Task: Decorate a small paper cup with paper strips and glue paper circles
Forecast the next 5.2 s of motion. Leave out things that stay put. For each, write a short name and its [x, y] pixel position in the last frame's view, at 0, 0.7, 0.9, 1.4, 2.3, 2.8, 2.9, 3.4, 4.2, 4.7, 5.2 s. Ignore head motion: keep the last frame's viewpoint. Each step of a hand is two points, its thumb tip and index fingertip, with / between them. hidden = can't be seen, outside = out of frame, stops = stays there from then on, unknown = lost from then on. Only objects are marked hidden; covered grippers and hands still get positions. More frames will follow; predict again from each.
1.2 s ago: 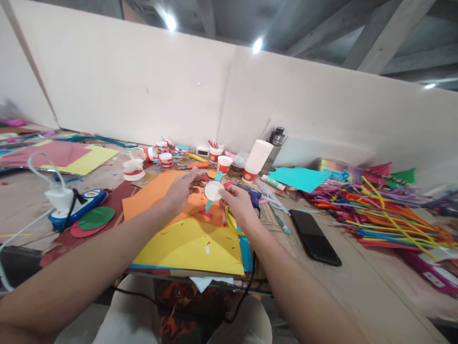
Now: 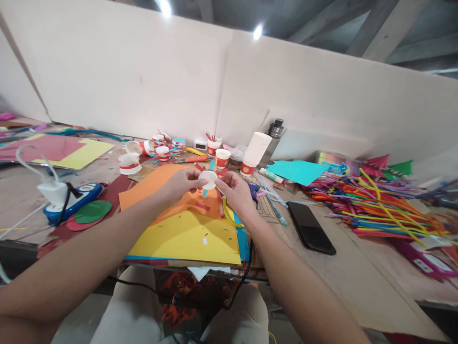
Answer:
small paper cup base with teal and red strips: [208, 180] [203, 172] [201, 172] [188, 164] [190, 165] [192, 169] [192, 171] [193, 169] [191, 163] [191, 163] [194, 170]
blue hot glue gun: [253, 189] [250, 185] [256, 163] [238, 164] [239, 167] [239, 168] [240, 168] [242, 172] [254, 188] stops
short red paper strip: hidden hidden hidden hidden hidden hidden hidden hidden hidden [203, 202] [214, 184]
left hand: [210, 181]/[205, 181] [201, 172]/[197, 165] [197, 171]/[195, 166] [187, 165]/[183, 157] [189, 167]/[184, 157] [190, 168]/[186, 160] [190, 169]/[187, 161] [191, 171]/[186, 161] [194, 165]/[184, 156] [195, 166]/[184, 158] [197, 172]/[190, 162]
right hand: [216, 179]/[218, 179] [246, 186]/[248, 185] [253, 174]/[259, 169] [231, 180]/[233, 172] [231, 179]/[231, 169] [235, 181]/[233, 169] [236, 181]/[234, 170] [239, 183]/[240, 178] [206, 204]/[208, 200] [207, 202]/[204, 206] [216, 187]/[217, 189]

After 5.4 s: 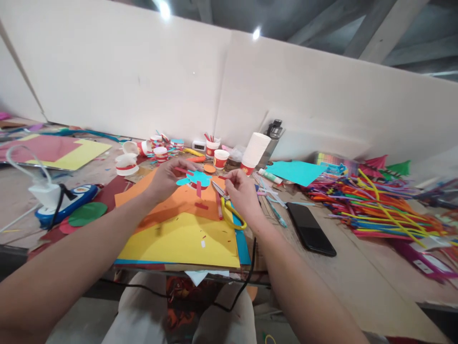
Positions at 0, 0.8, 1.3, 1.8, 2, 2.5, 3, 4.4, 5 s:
small paper cup base with teal and red strips: [199, 180] [201, 181] [200, 180] [203, 171] [206, 172] [206, 170] [207, 172] stops
short red paper strip: [223, 177] [213, 179] [213, 182] [219, 175] [219, 178] [219, 177] [218, 180] [218, 185] [218, 186]
left hand: [199, 182]/[192, 171] [202, 182]/[197, 174] [203, 183]/[197, 175] [204, 177]/[203, 175] stops
right hand: [226, 181]/[226, 181] [219, 183]/[219, 184] [217, 184]/[218, 185] [217, 181]/[220, 174] [224, 174]/[220, 182] stops

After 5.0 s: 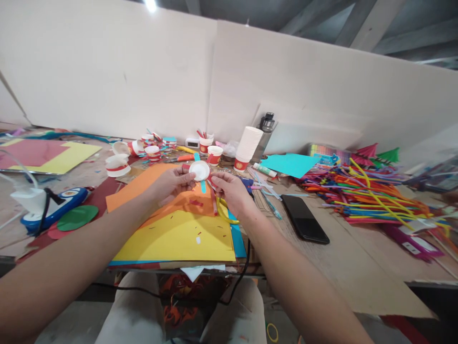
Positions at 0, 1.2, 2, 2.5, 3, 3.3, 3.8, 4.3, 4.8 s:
small paper cup base with teal and red strips: [200, 171] [199, 170] [194, 168] [185, 164] [193, 177] [190, 178] stops
blue hot glue gun: [247, 184] [247, 184] [247, 184] [244, 183] [244, 168] [244, 154] [233, 162] [230, 164] [229, 164]
short red paper strip: [211, 182] [212, 182] [205, 181] [205, 178] [206, 175] [204, 177] stops
left hand: [199, 174]/[196, 174] [198, 173]/[194, 174] [193, 170]/[191, 168] [186, 168]/[178, 161] [193, 175]/[187, 170] [187, 175]/[184, 169] stops
right hand: [211, 177]/[212, 179] [216, 172]/[218, 170] [215, 173]/[215, 177] [239, 186]/[246, 190] unknown

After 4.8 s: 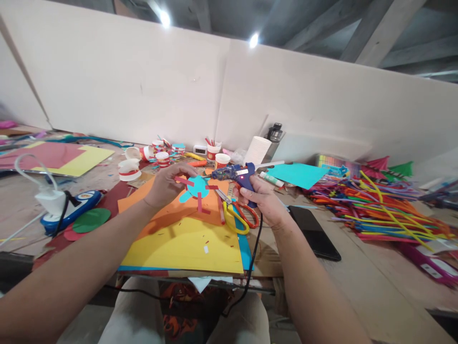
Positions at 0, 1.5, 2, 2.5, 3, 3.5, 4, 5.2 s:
small paper cup base with teal and red strips: [198, 187] [196, 178] [197, 182] [200, 191] [201, 201] [202, 203] [203, 204] [209, 184]
blue hot glue gun: [239, 175] [251, 194] stops
short red paper strip: [212, 187] hidden hidden hidden [216, 207] [216, 211] [216, 212] hidden
short red paper strip: [204, 210] [202, 208] [208, 205] [222, 183] [214, 193] [213, 197] [213, 198] hidden
left hand: [198, 183]/[194, 177] [198, 182]/[192, 172] [198, 183]/[193, 175] [196, 191]/[197, 181] [203, 198]/[203, 190] [204, 200]/[204, 193] [204, 201]/[204, 193] [209, 191]/[204, 187]
right hand: [238, 189]/[239, 185] [202, 214]/[205, 214] [210, 207]/[207, 209] [224, 182]/[224, 184] [213, 191]/[216, 195] [211, 193]/[214, 197] [211, 195]/[213, 198] [212, 185]/[213, 191]

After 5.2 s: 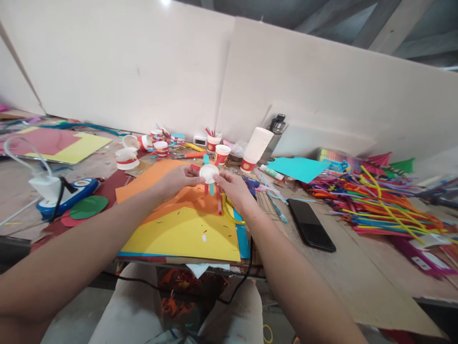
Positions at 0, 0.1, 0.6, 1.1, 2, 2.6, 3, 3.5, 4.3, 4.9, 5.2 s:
small paper cup base with teal and red strips: [209, 174] [209, 175] [209, 176] [208, 176] [209, 175] [211, 175] [211, 174] [211, 175] [211, 174] [203, 171] [193, 162]
left hand: [208, 180]/[203, 177] [208, 182]/[204, 177] [209, 184]/[204, 177] [206, 182]/[203, 177] [209, 175]/[205, 185] [210, 190]/[206, 185] [206, 189]/[204, 186] [205, 189]/[204, 186] [207, 185]/[208, 185] [203, 172]/[201, 169] [195, 164]/[191, 163]
right hand: [212, 175]/[213, 182] [212, 176]/[213, 183] [210, 177]/[213, 184] [211, 178]/[214, 186] [210, 177]/[217, 185] [212, 176]/[219, 185] [212, 176]/[218, 185] [212, 176]/[219, 185] [213, 177]/[215, 183] [212, 174]/[215, 172] [233, 164]/[234, 169]

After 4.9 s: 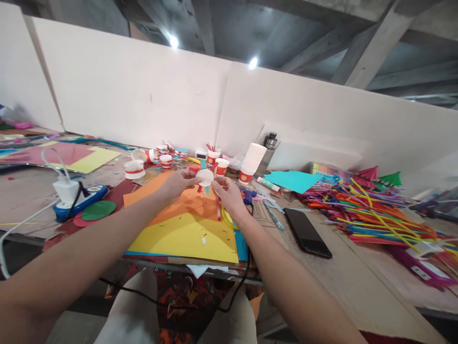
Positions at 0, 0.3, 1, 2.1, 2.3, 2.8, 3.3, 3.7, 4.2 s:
small paper cup base with teal and red strips: [205, 178] [196, 170] [199, 179] [199, 183] [199, 182] [199, 184] [194, 197] [193, 199] hidden
blue hot glue gun: [248, 195] [248, 195] [248, 195] [241, 185] [244, 184] [240, 184] [236, 183] hidden hidden
pink paper strip: hidden hidden hidden hidden hidden hidden [242, 181] [232, 181] [222, 183]
left hand: [205, 180]/[202, 178] [198, 172]/[193, 172] [199, 180]/[191, 176] [198, 181]/[194, 177] [197, 180]/[195, 177] [198, 181]/[195, 178] [195, 194]/[193, 188] [198, 177]/[192, 182] [217, 198]/[211, 203]
right hand: [212, 181]/[215, 180] [231, 173]/[232, 178] [212, 206]/[212, 202] [243, 186]/[242, 186] [246, 184]/[247, 182] [244, 188]/[244, 183] [241, 183]/[241, 184] [236, 171]/[237, 174] [220, 176]/[222, 180]

